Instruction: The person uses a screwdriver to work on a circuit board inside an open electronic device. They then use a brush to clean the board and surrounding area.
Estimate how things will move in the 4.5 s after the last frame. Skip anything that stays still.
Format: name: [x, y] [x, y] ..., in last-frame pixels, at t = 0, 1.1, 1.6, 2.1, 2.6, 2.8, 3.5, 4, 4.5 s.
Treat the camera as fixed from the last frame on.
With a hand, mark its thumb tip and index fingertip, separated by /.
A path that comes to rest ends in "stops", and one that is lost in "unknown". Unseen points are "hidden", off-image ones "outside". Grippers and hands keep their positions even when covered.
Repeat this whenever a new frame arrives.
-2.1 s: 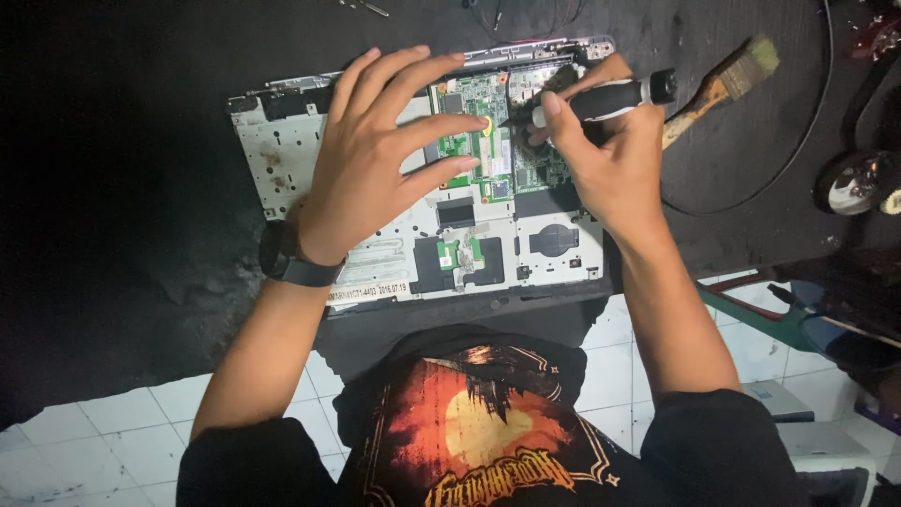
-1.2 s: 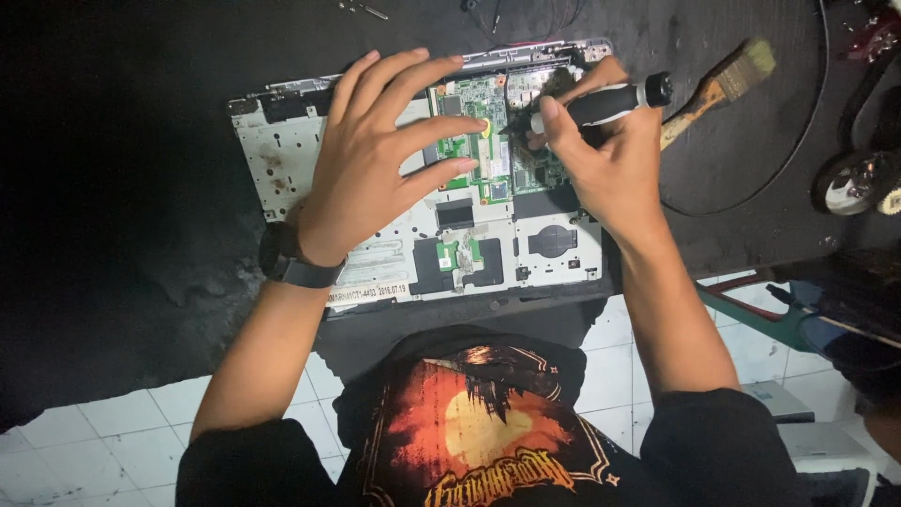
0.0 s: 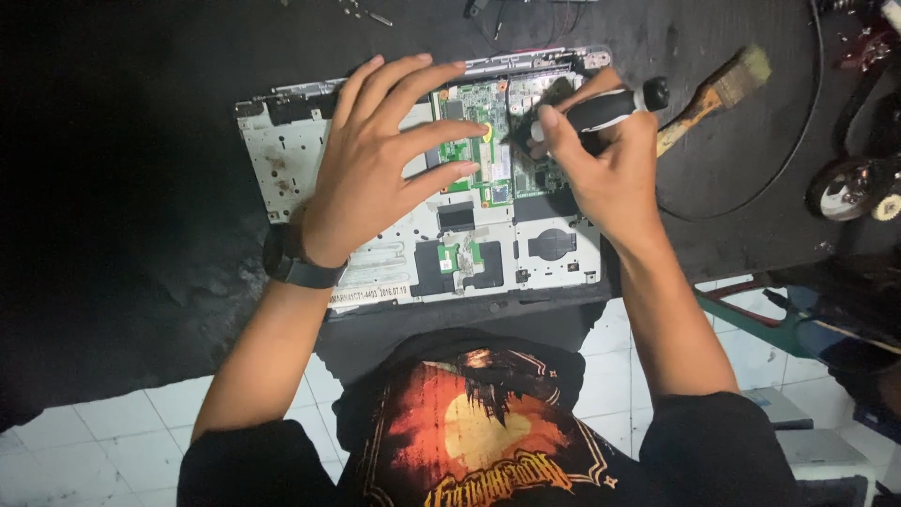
right hand: [544, 109]/[550, 130] [541, 111]/[537, 135] [543, 109]/[535, 143] [539, 110]/[535, 149] [541, 109]/[535, 148] [540, 117]/[543, 144] [545, 111]/[551, 127] [542, 111]/[540, 147] [545, 108]/[543, 132]

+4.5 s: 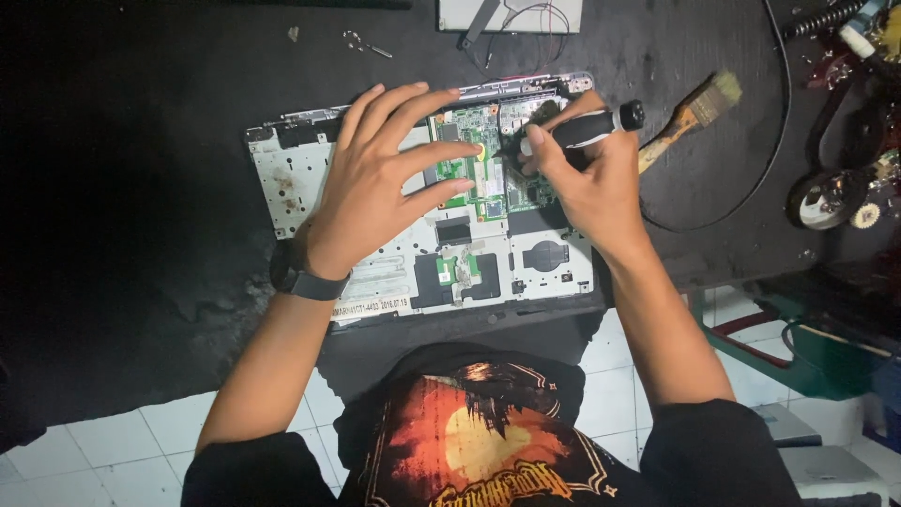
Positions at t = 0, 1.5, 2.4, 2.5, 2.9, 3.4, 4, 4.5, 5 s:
right hand: [532, 129]/[532, 151] [521, 143]/[531, 142] [528, 138]/[528, 149] [524, 145]/[528, 152] [525, 137]/[525, 145] stops

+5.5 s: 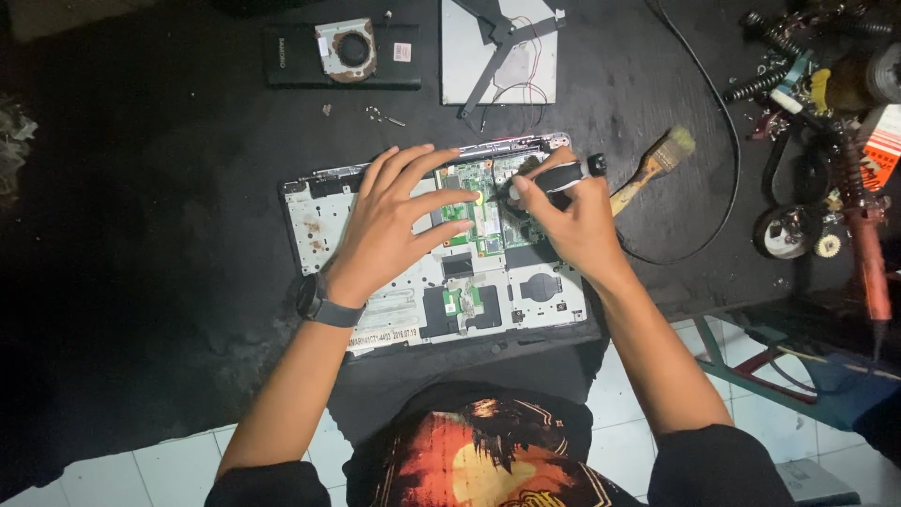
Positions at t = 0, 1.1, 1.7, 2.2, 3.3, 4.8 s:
black and white screwdriver: [550, 180] [553, 181] [550, 183] [552, 182] [575, 171] [572, 170]
left hand: [472, 227]/[476, 199] [472, 225]/[476, 199] [472, 226]/[476, 200] [473, 225]/[477, 199] [447, 184]/[458, 186] [489, 222]/[478, 225]
right hand: [516, 182]/[516, 195] [520, 181]/[522, 192] [513, 183]/[517, 192] [516, 182]/[520, 189] [542, 163]/[539, 170] [549, 162]/[550, 174]

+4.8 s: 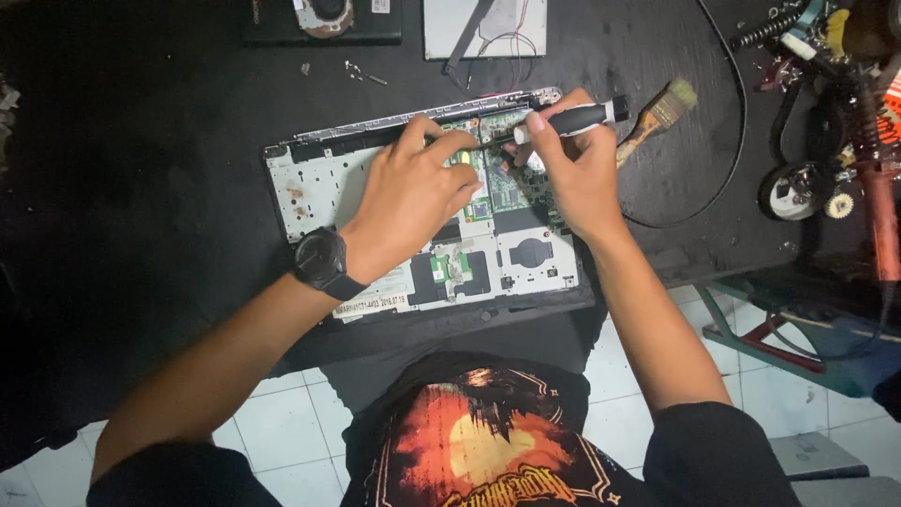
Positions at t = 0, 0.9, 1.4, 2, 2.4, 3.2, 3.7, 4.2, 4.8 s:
left hand: [476, 184]/[464, 188] [461, 189]/[463, 183] [466, 181]/[451, 197] [430, 185]/[459, 186] [433, 182]/[467, 181] [433, 191]/[459, 189] [442, 187]/[462, 183] [419, 184]/[453, 187] [437, 185]/[457, 183]

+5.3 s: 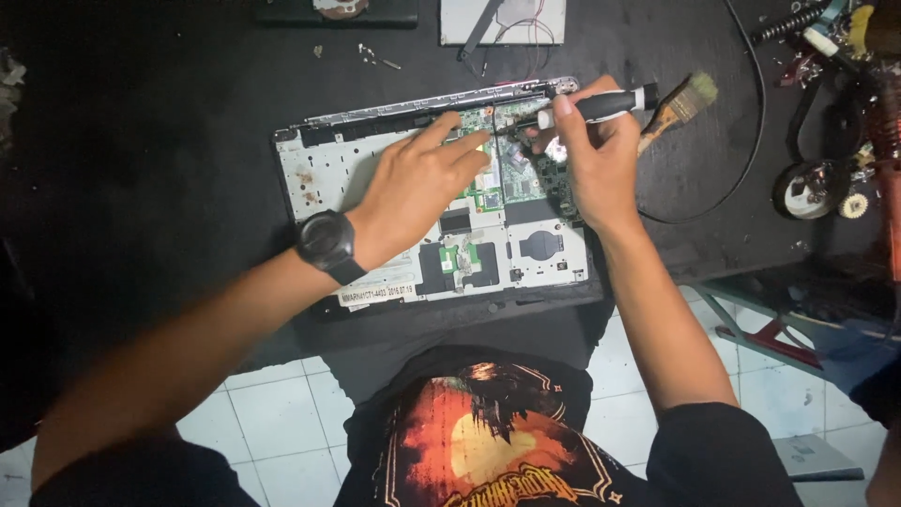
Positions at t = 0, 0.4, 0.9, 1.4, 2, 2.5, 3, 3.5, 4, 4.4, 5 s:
black and white screwdriver: [579, 111] [580, 111] [584, 109] [583, 110] [586, 109] [554, 132] stops
left hand: [438, 172]/[477, 164] [434, 180]/[466, 174] [459, 163]/[473, 175] [436, 162]/[469, 163] [424, 87]/[416, 91] [485, 173]/[484, 112] stops
right hand: [560, 99]/[561, 112] [562, 100]/[562, 113] [562, 97]/[565, 112] [562, 97]/[565, 112] [566, 96]/[567, 109] [519, 126]/[523, 148] [519, 129]/[518, 149] [517, 125]/[516, 156] [518, 124]/[520, 155] [520, 125]/[521, 150] [521, 125]/[526, 148]

